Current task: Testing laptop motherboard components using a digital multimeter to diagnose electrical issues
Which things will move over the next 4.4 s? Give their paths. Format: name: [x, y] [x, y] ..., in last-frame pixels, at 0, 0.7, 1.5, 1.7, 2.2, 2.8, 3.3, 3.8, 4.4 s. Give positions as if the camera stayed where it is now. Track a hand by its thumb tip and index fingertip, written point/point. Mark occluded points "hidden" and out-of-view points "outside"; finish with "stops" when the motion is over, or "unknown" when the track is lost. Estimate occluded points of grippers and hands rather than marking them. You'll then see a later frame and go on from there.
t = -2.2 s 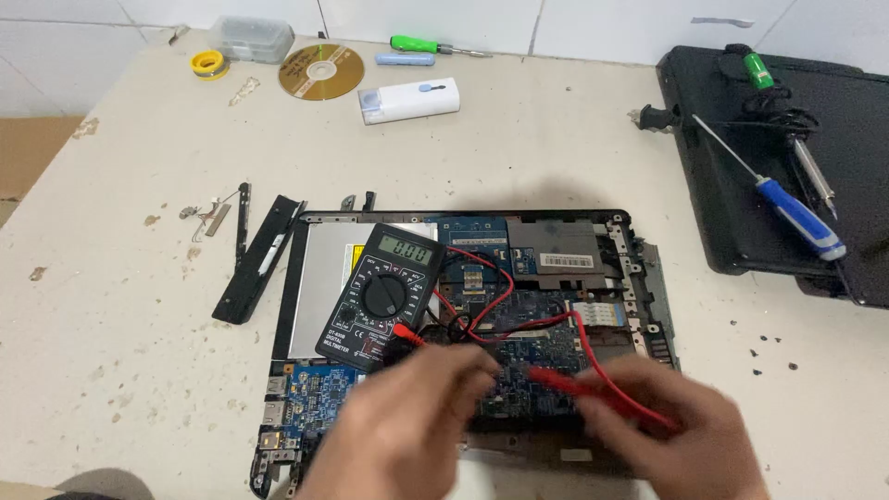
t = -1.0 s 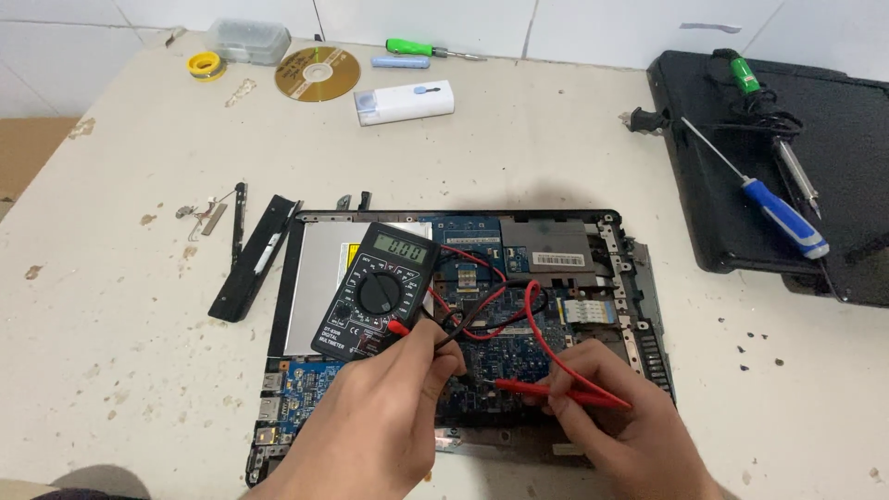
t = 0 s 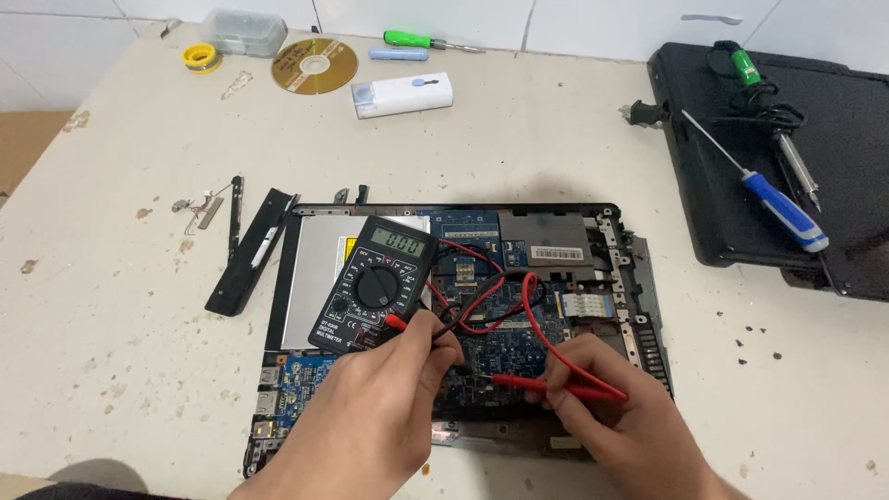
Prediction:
right hand: [553, 387]/[553, 395] [553, 387]/[554, 395] [554, 376]/[555, 384] [556, 377]/[556, 382] [555, 379]/[552, 384] [557, 379]/[556, 384] [557, 378]/[554, 384] [555, 379]/[555, 382] [554, 376]/[551, 377]

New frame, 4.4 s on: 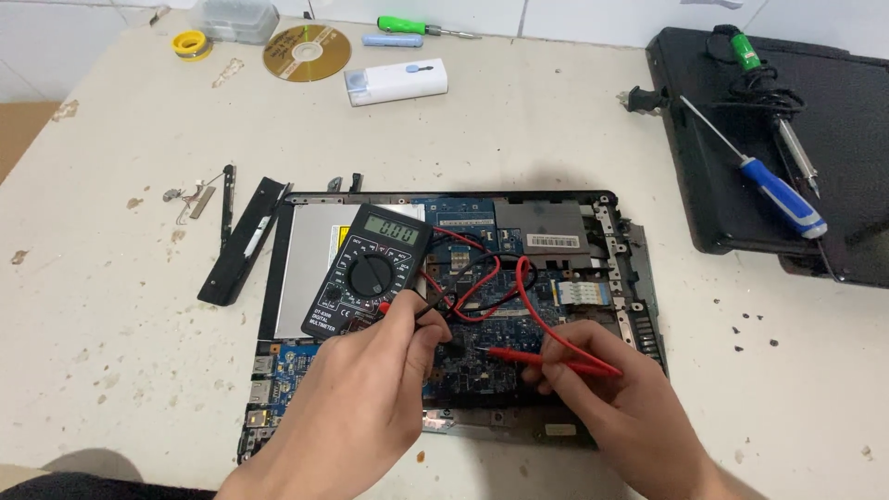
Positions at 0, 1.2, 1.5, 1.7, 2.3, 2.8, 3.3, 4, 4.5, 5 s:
red multimeter probe: [531, 358] [530, 362] [531, 355] [532, 351] [532, 346] [531, 343] [531, 346] [532, 346] [544, 337] [533, 346]
left hand: [430, 341]/[426, 332] [430, 345]/[428, 324] [432, 338]/[436, 325] [432, 337]/[431, 331] [431, 338]/[441, 329] [430, 339]/[444, 329] [424, 339]/[441, 322] [424, 340]/[444, 329] stops
right hand: [549, 364]/[547, 365] [548, 368]/[545, 371] [551, 361]/[545, 362] [555, 356]/[536, 358] [558, 351]/[526, 346] [557, 352]/[527, 342] [555, 353]/[523, 345] [556, 351]/[521, 344] [565, 343]/[532, 336] [558, 351]/[527, 348]

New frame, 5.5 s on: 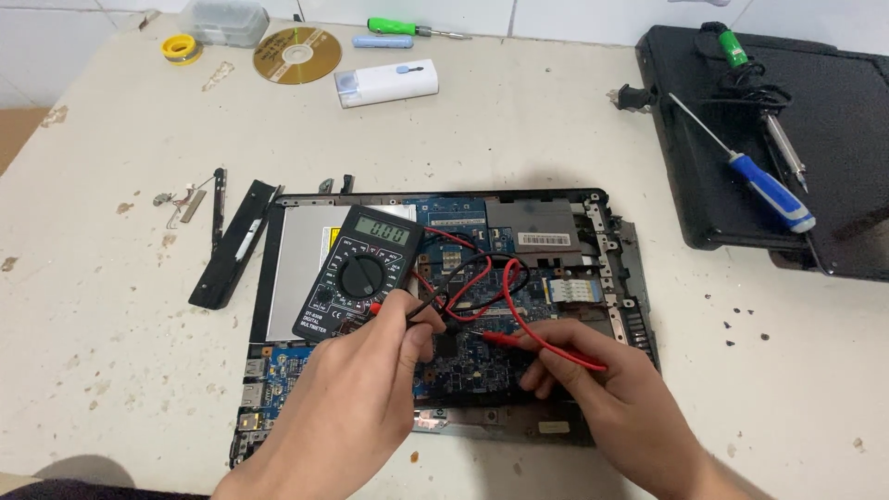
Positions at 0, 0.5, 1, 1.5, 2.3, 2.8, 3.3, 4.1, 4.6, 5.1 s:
red multimeter probe: [522, 344] [521, 344] [521, 342] [522, 344] [523, 343] [522, 342] [522, 343] [522, 343] [525, 342] [547, 341]
right hand: [549, 352]/[519, 344] [547, 350]/[518, 343] [548, 347]/[517, 343] [548, 348]/[520, 343] [547, 349]/[518, 344] [549, 350]/[520, 342] [549, 349]/[519, 344] [548, 349]/[518, 348] [547, 348]/[523, 344] [563, 344]/[556, 338]

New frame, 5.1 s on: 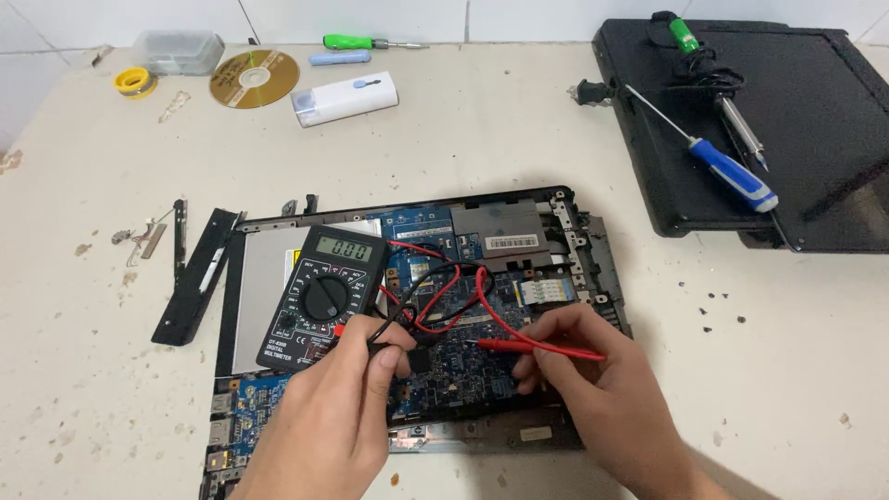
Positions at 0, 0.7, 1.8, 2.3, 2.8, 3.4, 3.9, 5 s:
right hand: [538, 349]/[530, 344] [531, 348]/[520, 350] stops

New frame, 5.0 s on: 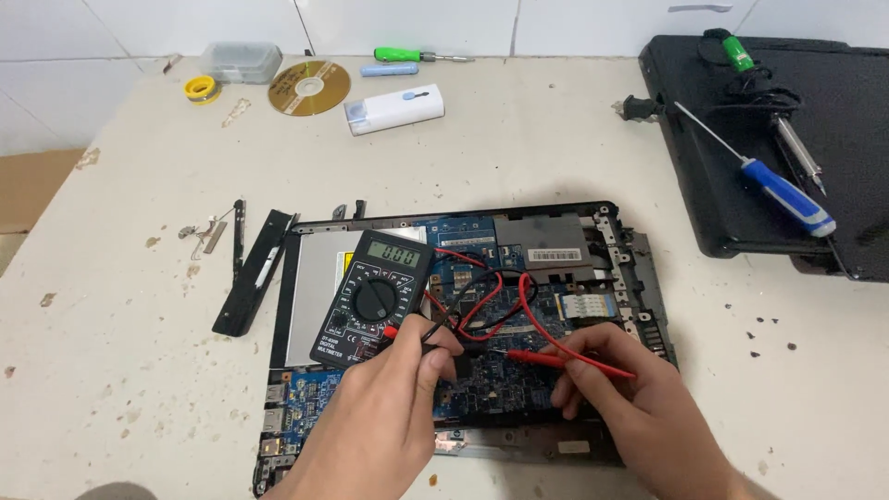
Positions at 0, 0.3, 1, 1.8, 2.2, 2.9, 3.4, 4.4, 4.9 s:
right hand: [575, 362]/[560, 361] [574, 361]/[560, 363] [589, 352]/[590, 338] [580, 353]/[576, 351] stops

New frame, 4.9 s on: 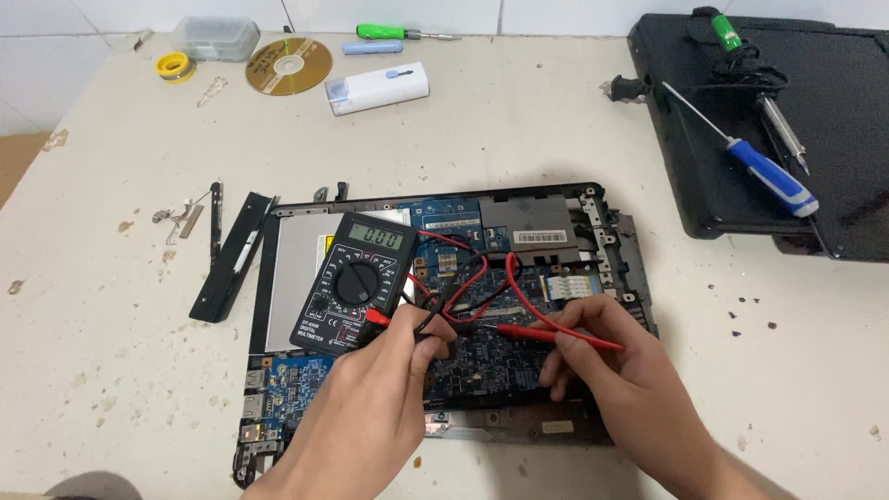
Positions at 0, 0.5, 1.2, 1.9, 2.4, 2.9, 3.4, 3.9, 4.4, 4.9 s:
right hand: [562, 335]/[558, 337] [563, 337]/[546, 335] [563, 339]/[547, 336] [565, 334]/[563, 333] [569, 333]/[565, 332] [567, 335]/[565, 334] [573, 332]/[567, 332] [575, 332]/[568, 328] [575, 332]/[570, 329] [575, 333]/[578, 327]

